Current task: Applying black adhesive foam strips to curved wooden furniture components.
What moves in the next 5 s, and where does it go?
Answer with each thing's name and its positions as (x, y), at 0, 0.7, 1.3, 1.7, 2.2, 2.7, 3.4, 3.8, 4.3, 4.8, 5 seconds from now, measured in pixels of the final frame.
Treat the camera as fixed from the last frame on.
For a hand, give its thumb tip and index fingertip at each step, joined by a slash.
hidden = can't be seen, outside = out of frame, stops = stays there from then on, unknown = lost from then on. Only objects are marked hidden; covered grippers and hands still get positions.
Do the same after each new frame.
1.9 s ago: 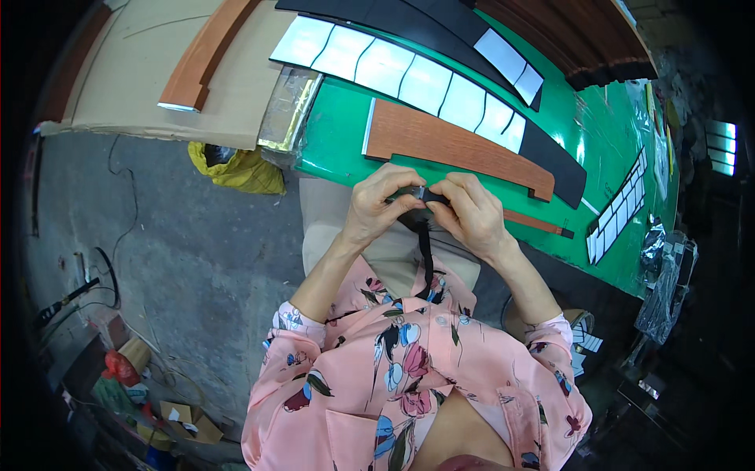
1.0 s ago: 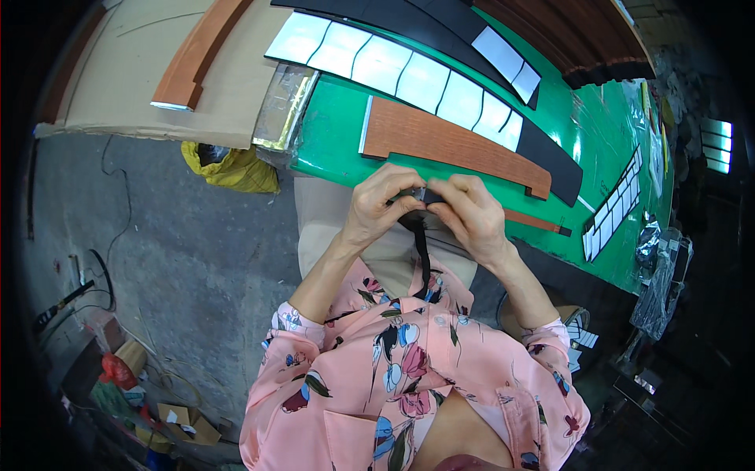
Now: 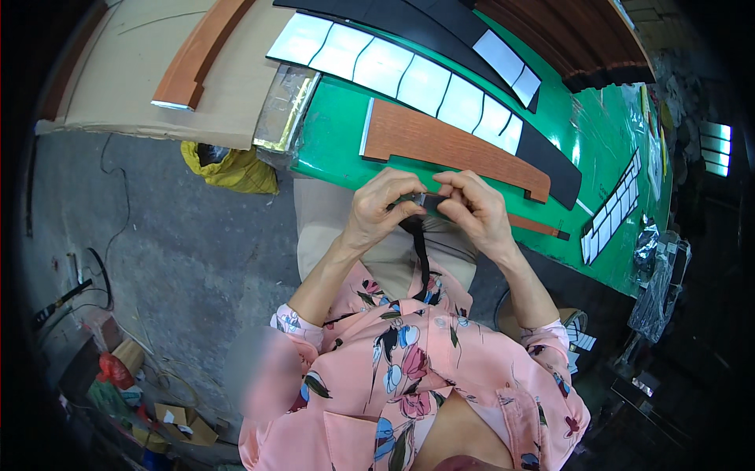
curved wooden piece: (511, 220) (515, 224) (520, 222) (512, 218) (506, 216) (493, 156) (477, 193) (471, 181) (554, 121) (635, 4) outside
curved wooden piece: (457, 145) (457, 145) (457, 145) (457, 145) (457, 145) (459, 156) (462, 173) (457, 165) (527, 107) (614, 3) outside
small black foam pad: (433, 201) (424, 202) (429, 196) (421, 193) (401, 223) (382, 197) (355, 162) (358, 145) (434, 29) hidden outside
left hand: (425, 209)/(419, 188) (416, 205)/(411, 188) (419, 198)/(413, 182) (413, 190)/(413, 179) (386, 210)/(376, 170) (354, 141)/(337, 107) (348, 182)/(350, 136) (357, 162)/(348, 112) (390, 42)/(412, 1) unknown
right hand: (436, 208)/(438, 188) (427, 198)/(436, 195) (440, 204)/(445, 183) (564, 222)/(566, 214) (554, 241)/(558, 232) (547, 198)/(557, 188) (534, 233)/(546, 213) (526, 225)/(541, 202) (592, 202)/(599, 181) (676, 100)/(675, 90) (664, 80)/(663, 72)

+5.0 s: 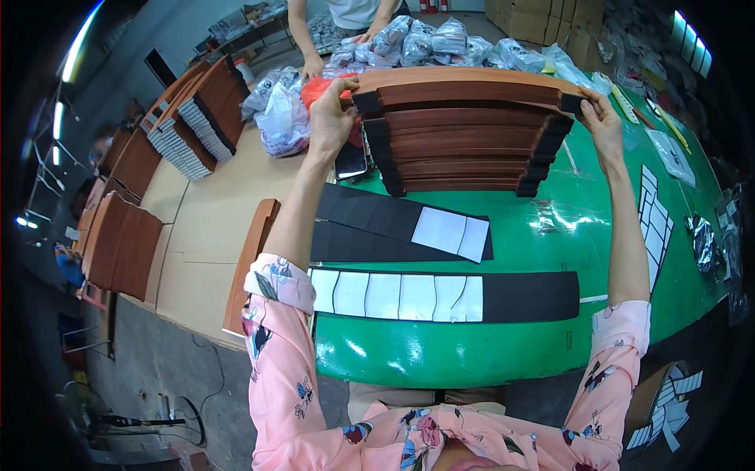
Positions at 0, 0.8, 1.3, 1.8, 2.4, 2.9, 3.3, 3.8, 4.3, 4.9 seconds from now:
curved wooden piece: (245, 261) (245, 261) (245, 261) (245, 261) (233, 277) (223, 253) (393, 388) (441, 371) (459, 360) (463, 355)
small black foam pad: (367, 100) (373, 107) (377, 106) (383, 110) hidden hidden hidden hidden hidden hidden
left hand: (352, 108)/(355, 85) (352, 108)/(363, 92) (359, 95)/(373, 96) (359, 111)/(346, 100) (261, 316)/(246, 299) (237, 300)/(226, 286) (369, 383)/(373, 354) (382, 364)/(382, 343) (380, 358)/(374, 344) (377, 352)/(372, 337)
right hand: (582, 101)/(578, 91) (577, 111)/(577, 98) (583, 106)/(576, 98) (590, 119)/(591, 111) (554, 300)/(546, 294) (508, 330)/(502, 326) (439, 378)/(428, 363) (468, 357)/(468, 337) (501, 323)/(484, 310) (494, 322)/(493, 296)

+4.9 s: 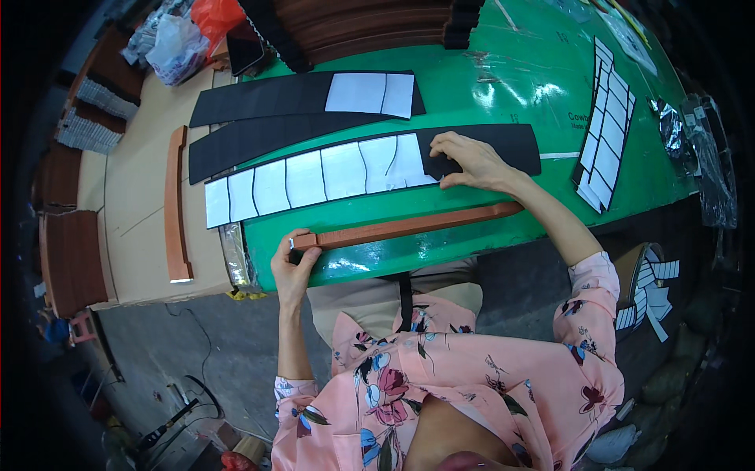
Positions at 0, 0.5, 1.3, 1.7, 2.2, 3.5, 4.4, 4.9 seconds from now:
curved wooden piece: (407, 226) (397, 230) (419, 230) (422, 229) (427, 229) (433, 229) (422, 232) (424, 235)
small black foam pad: (439, 165) (437, 146) (331, 252) (330, 252) (331, 252) (333, 260) stops
left hand: (317, 249)/(307, 233) (324, 249)/(311, 227) (339, 258)/(329, 241) (340, 258)/(330, 243) (340, 258)/(330, 243) (335, 265)/(328, 258) (331, 261)/(324, 244) (322, 131)/(314, 112)
right hand: (443, 187)/(434, 157) (436, 160)/(433, 148) (342, 261)/(330, 246) (340, 260)/(329, 247) (341, 259)/(328, 247) (337, 268)/(335, 254) (335, 111)/(338, 108) (340, 107)/(347, 107)

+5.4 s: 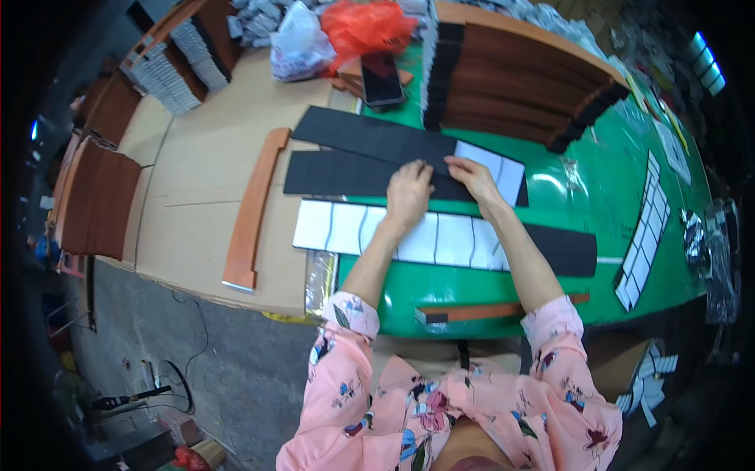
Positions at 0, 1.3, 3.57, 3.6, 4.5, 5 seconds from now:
curved wooden piece: (501, 310) (501, 310) (474, 286) (473, 285) (467, 302) (463, 303)
small black foam pad: (436, 318) (436, 318) (406, 241) (404, 240) (365, 278) (364, 280)
small black foam pad: hidden (437, 167) (566, 302) (564, 303) (552, 317) (546, 319)
left hand: (430, 189)/(431, 168) (437, 166)/(426, 160) (529, 310)/(533, 293) (531, 312)/(535, 293) (534, 323)/(537, 310) (536, 325)/(537, 314)
right hand: (448, 170)/(445, 164) (450, 164)/(448, 160) (569, 310)/(569, 297) (568, 311)/(568, 297) (557, 325)/(559, 313) (553, 326)/(554, 315)

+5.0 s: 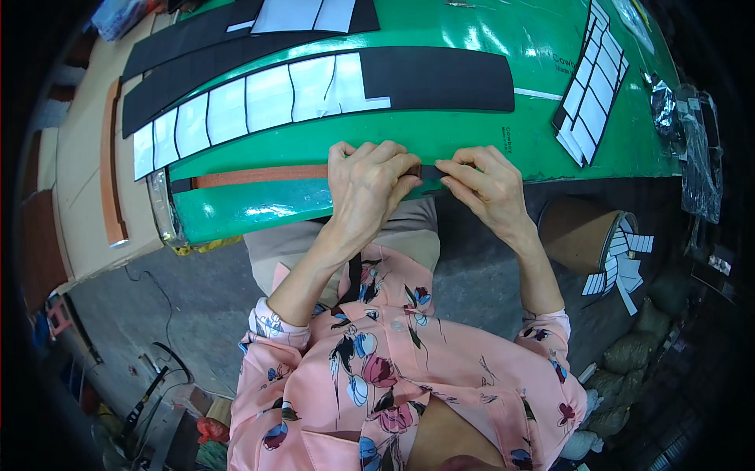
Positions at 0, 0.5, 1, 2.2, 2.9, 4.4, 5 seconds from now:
curved wooden piece: (110, 165) (110, 165) (110, 165) (110, 165) (110, 165) (110, 165) (120, 123)
small black foam pad: (182, 185) (181, 186) (181, 184) (189, 185) (222, 174) hidden hidden
left hand: (416, 183)/(414, 166) (417, 179)/(415, 167) (416, 179)/(417, 160) (412, 190)/(426, 172) (190, 185)/(191, 177) (147, 115)/(125, 92) (129, 223)/(125, 205)
right hand: (448, 182)/(444, 165) (447, 181)/(442, 165) (453, 180)/(452, 155) (448, 191)/(439, 167) (446, 172)/(450, 159) outside (342, 122)/(314, 108)

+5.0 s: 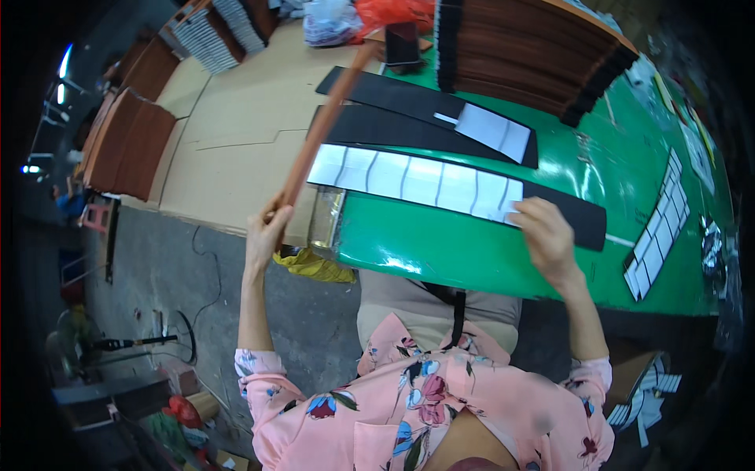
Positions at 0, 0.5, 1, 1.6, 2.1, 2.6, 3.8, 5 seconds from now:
curved wooden piece: (322, 127) (476, 256) (490, 251) (490, 252) (500, 252) (506, 248) (506, 250) (500, 250)
small black foam pad: hidden hidden (527, 208) (530, 205) (454, 242) (436, 245) stops
left hand: (293, 209)/(289, 192) (445, 245)/(440, 238) (420, 250)/(416, 230) (426, 250)/(420, 231) (439, 256)/(434, 235) (438, 256)/(435, 239) (439, 257)/(435, 240) (424, 248)/(421, 233)
right hand: (520, 232)/(513, 217) (489, 267)/(491, 248) (528, 222)/(531, 212) (537, 213)/(536, 209) (457, 245)/(454, 234) (442, 253)/(443, 238) (440, 253)/(441, 239) (449, 132)/(449, 125)

